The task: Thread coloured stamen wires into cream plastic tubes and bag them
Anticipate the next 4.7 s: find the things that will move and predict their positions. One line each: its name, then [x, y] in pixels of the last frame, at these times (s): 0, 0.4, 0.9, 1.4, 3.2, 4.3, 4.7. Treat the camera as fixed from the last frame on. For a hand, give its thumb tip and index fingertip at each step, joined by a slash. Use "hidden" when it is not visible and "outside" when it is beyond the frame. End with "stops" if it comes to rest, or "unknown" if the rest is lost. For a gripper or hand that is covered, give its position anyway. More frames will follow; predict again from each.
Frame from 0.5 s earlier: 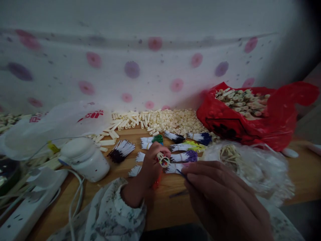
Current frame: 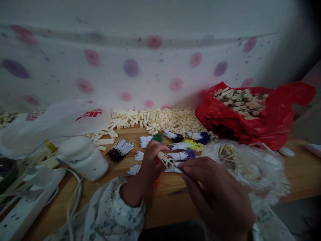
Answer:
cream slotted plastic tube: [165, 159] [170, 158] [171, 155] [170, 154] [156, 156] [161, 152] [164, 151]
purple-tipped stamen wire: [177, 168] [177, 161] hidden hidden hidden hidden hidden
left hand: [168, 155]/[169, 152] [168, 164]/[172, 147] [169, 159]/[169, 147] [167, 157]/[169, 150] [171, 151]/[167, 157] [180, 159]/[180, 161] [179, 161]/[177, 162]
right hand: [185, 174]/[180, 174] [181, 162]/[181, 164] [183, 161]/[178, 159] [183, 165]/[174, 160] unknown

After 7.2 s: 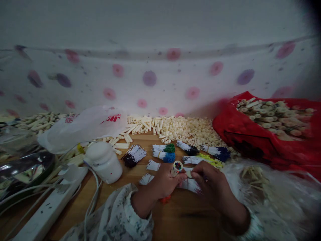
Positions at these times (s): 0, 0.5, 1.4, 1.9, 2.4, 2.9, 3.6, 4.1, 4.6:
cream slotted plastic tube: [176, 169] [173, 167] [180, 176] [183, 178] [183, 178] [183, 176] [180, 175] [177, 175] [179, 177]
small cream plug with stem: [189, 173] [189, 173] [191, 172] [190, 171] [190, 171] [189, 170] [191, 172] [201, 191] [187, 185]
left hand: [189, 175]/[182, 181] [189, 175]/[183, 178] [184, 177]/[184, 180] [184, 178]/[185, 181] [184, 177]/[185, 180] [184, 176]/[183, 180] [183, 171]/[186, 173] [185, 174]/[186, 174] [184, 175]/[187, 177]
right hand: [193, 172]/[194, 178] [195, 176]/[196, 178] [194, 173]/[196, 182] [195, 174]/[196, 182] [194, 173]/[196, 182] [196, 172]/[196, 181] [198, 171]/[196, 175] [210, 200]/[206, 198] [193, 192]/[188, 191]

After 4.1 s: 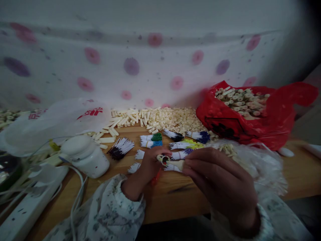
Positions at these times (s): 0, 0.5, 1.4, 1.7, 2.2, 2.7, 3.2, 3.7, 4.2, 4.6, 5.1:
cream slotted plastic tube: [163, 159] [164, 161] [172, 153] [173, 155] [174, 150] [173, 150] [178, 154] [263, 98] hidden hidden hidden
small cream plug with stem: [179, 164] [169, 164] [179, 152] [180, 154] [177, 143] [177, 144] [182, 149] hidden hidden hidden hidden
left hand: [169, 158]/[171, 157] [169, 158]/[172, 160] [171, 155]/[167, 157] [172, 158]/[167, 164] [173, 154]/[177, 163] [173, 154]/[175, 165] [175, 158]/[176, 170] [172, 153]/[174, 154] [167, 148]/[167, 149] [157, 142]/[157, 143] [157, 142]/[158, 145]
right hand: [186, 170]/[183, 168] [174, 168]/[170, 168] [183, 152]/[181, 154] [183, 155]/[180, 155] [180, 147]/[177, 140] [175, 150]/[176, 141] [185, 148]/[183, 147] [272, 98]/[275, 99] [239, 96]/[242, 99] [226, 102]/[225, 102] [187, 127]/[187, 125]

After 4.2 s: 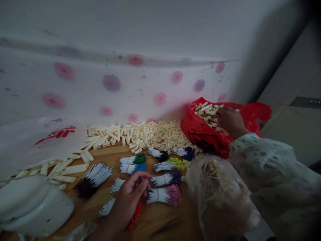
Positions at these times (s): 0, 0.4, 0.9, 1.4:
left hand: [148, 179]/[150, 178] [137, 171]/[138, 172] [137, 172]/[140, 173] [141, 172]/[141, 165]
right hand: [216, 114]/[219, 116] [206, 120]/[205, 120] [173, 144]/[173, 141] [164, 149]/[163, 144]

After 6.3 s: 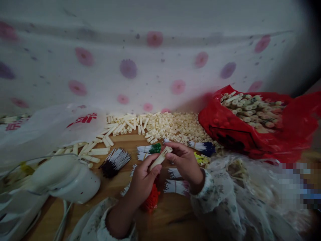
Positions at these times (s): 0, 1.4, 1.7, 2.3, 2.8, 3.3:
cream slotted plastic tube: [159, 159] [175, 180] [176, 182] [177, 185] [178, 179] [169, 173]
left hand: [160, 164]/[161, 156] [176, 183]/[175, 190] [176, 185]/[177, 188] [178, 187]/[171, 197] [176, 181]/[173, 187] [171, 177]/[169, 184]
right hand: [166, 155]/[166, 145] [182, 158]/[165, 145] [175, 161]/[162, 150] [180, 164]/[163, 152] [184, 154]/[172, 155] [171, 158]/[175, 169]

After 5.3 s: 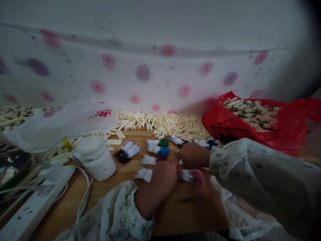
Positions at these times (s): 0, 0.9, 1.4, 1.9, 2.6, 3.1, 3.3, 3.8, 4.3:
cream slotted plastic tube: [177, 155] [162, 147] hidden hidden [167, 151] [171, 161] [171, 163] [179, 156] [179, 154]
black-tipped stamen wire: hidden hidden hidden [166, 152] [178, 153] [197, 159] [193, 160] [186, 155] hidden
left hand: [178, 165]/[177, 162] [162, 152]/[164, 147] unknown
right hand: [177, 164]/[183, 160] [134, 142]/[133, 144] [127, 146]/[128, 147] [165, 144]/[167, 143] [180, 153]/[178, 152] [216, 166]/[215, 168] [203, 167]/[201, 170] [189, 157]/[185, 155] [189, 154]/[186, 156]

